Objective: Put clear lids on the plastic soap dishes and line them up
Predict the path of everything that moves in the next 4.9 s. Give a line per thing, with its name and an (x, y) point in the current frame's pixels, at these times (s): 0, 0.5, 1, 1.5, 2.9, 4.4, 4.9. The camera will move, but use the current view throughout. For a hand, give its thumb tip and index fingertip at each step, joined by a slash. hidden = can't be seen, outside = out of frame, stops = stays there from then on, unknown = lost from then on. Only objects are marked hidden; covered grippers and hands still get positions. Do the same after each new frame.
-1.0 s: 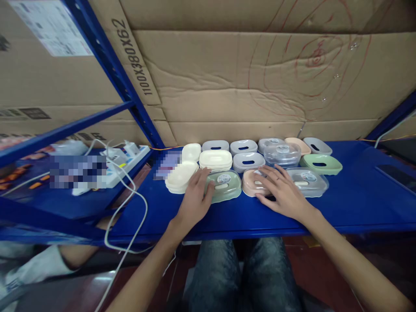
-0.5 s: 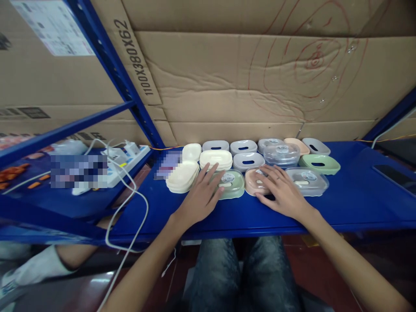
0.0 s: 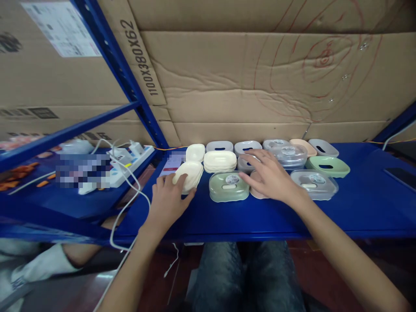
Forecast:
cream soap dish insert: (220, 159) (217, 159) (219, 150) (212, 151) hidden hidden hidden
grey soap dish: (246, 163) (246, 163) (244, 163) (243, 162) (216, 150) (227, 157) (227, 156)
clear lid with sticker: (287, 153) (287, 153) (287, 153) (287, 153) (287, 153) (285, 152) (260, 142)
left hand: (192, 187)/(185, 176) (196, 186)/(189, 179) (217, 146)/(217, 141) (206, 148)/(207, 143) (208, 142)/(220, 144) (214, 146)/(225, 143) (214, 145)/(226, 145)
right hand: (241, 174)/(238, 158) (218, 170)/(219, 152) (221, 164)/(217, 133) (244, 167)/(249, 169) (217, 162)/(213, 155) (277, 159)/(282, 144) (255, 153)/(260, 130)

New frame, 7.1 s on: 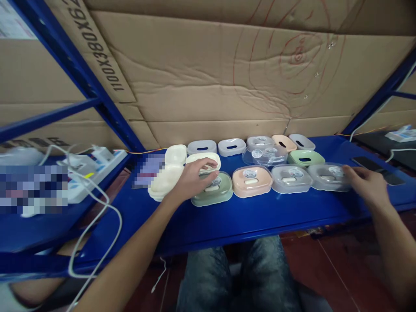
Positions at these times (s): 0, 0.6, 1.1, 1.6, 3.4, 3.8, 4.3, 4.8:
green soap dish: (306, 159) (302, 159) (313, 153) (299, 122) hidden (226, 149) (222, 154) (205, 147)
cream soap dish insert: (203, 159) (203, 159) (204, 163) (202, 163) (205, 137) (201, 152) hidden hidden
left hand: (218, 171)/(217, 168) (186, 158)/(186, 155) (198, 171)/(198, 157) (199, 172)/(200, 161) (202, 148)/(201, 144) (207, 149)/(204, 136) (218, 157)/(215, 149) (202, 151)/(200, 140)
right hand: (342, 169)/(345, 174) (308, 158)/(320, 157) (318, 152)/(333, 148) (312, 115)/(326, 118) unknown

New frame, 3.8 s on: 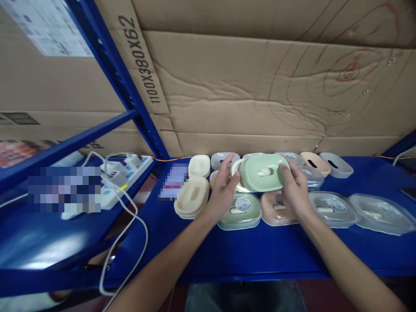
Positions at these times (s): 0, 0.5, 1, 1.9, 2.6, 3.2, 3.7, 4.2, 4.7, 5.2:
green soap dish: (264, 172) (258, 177) (236, 164) (249, 175) (258, 184) (239, 165) (264, 174) (267, 180) stops
clear lid with sticker: (309, 176) (309, 176) (289, 173) (277, 173) (261, 181) (242, 163) (267, 171) (269, 177) stops
left hand: (242, 170)/(237, 153) (255, 181)/(248, 169) (234, 170)/(231, 156) (237, 160)/(247, 163) (256, 181)/(253, 171) (239, 164)/(235, 155) (267, 171)/(253, 164) (267, 176)/(257, 175) (222, 176)/(227, 168) (220, 190)/(229, 176)
right hand: (280, 162)/(275, 158) (275, 169)/(269, 158) (279, 177)/(288, 159) (269, 192)/(275, 154) (258, 204)/(256, 166) (306, 157)/(293, 146) (317, 150)/(302, 149) (289, 169)/(291, 167) stops

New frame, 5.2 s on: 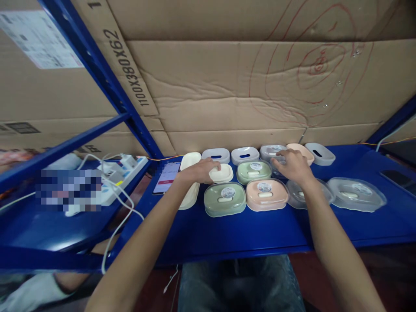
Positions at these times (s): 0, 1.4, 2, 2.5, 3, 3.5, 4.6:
grey soap dish: (216, 155) (221, 155) (223, 160) (222, 171) (222, 171) (223, 167) (242, 160)
left hand: (210, 184)/(219, 171) (217, 161)/(220, 161) (218, 159)/(221, 161) (221, 170)/(224, 169) (216, 183)/(229, 163) (220, 181)/(228, 164) (229, 158)/(230, 147)
right hand: (272, 158)/(276, 155) (273, 158)/(276, 155) (273, 158)/(276, 155) (273, 158)/(276, 155) (273, 158)/(275, 155) (273, 158)/(275, 155) (252, 160)/(252, 145)

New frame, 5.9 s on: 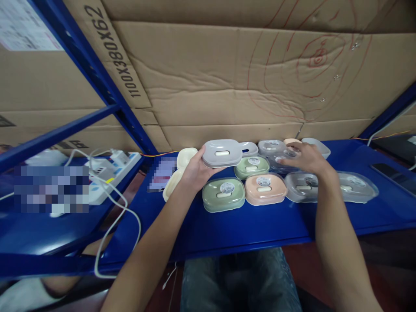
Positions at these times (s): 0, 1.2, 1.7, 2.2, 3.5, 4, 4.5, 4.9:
grey soap dish: (222, 153) (239, 164) (240, 164) (240, 166) (238, 162) (236, 160) (213, 163) (226, 170)
clear lid with sticker: hidden (241, 161) (242, 161) (241, 162) (239, 160) (238, 157) (214, 160) (227, 166)
left hand: (210, 145)/(219, 142) (230, 154)/(238, 150) (229, 153)/(236, 153) (234, 158)/(234, 155) (232, 158)/(231, 153) (228, 154)/(227, 149) (207, 153)/(206, 153) (219, 165)/(217, 163)

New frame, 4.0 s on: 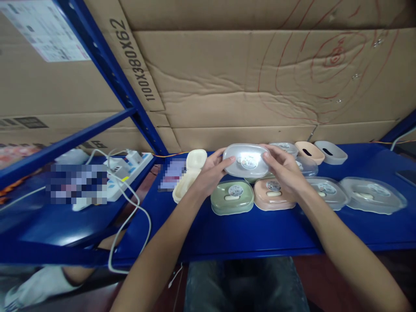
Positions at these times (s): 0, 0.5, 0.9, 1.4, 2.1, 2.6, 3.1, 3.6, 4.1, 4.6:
grey soap dish: (246, 162) (221, 164) (234, 172) (233, 172) (233, 172) (233, 172) (233, 172) hidden hidden hidden
clear lid with sticker: (247, 159) (223, 162) (235, 168) (234, 168) (234, 168) (234, 168) (234, 168) hidden hidden hidden
cream soap dish insert: (185, 185) (185, 185) (185, 185) (185, 185) (202, 182) (195, 162) (201, 157) (208, 151) (213, 154) hidden
grey soap dish: (254, 152) (254, 152) (254, 152) (254, 152) (254, 152) (250, 151) (245, 152) (231, 146) (229, 155) (229, 160)
left hand: (237, 156)/(236, 151) (216, 155)/(214, 154) (227, 166)/(225, 165) (201, 167)/(201, 164) (207, 186)/(202, 174) (210, 172)/(194, 152) unknown
right hand: (262, 153)/(257, 148) (274, 148)/(272, 147) (259, 166)/(258, 164) (261, 164)/(260, 162) (262, 164)/(260, 163) (256, 149)/(258, 147) (240, 155)/(248, 154) (232, 169)/(232, 157) (230, 182)/(221, 172) (231, 177)/(226, 166)

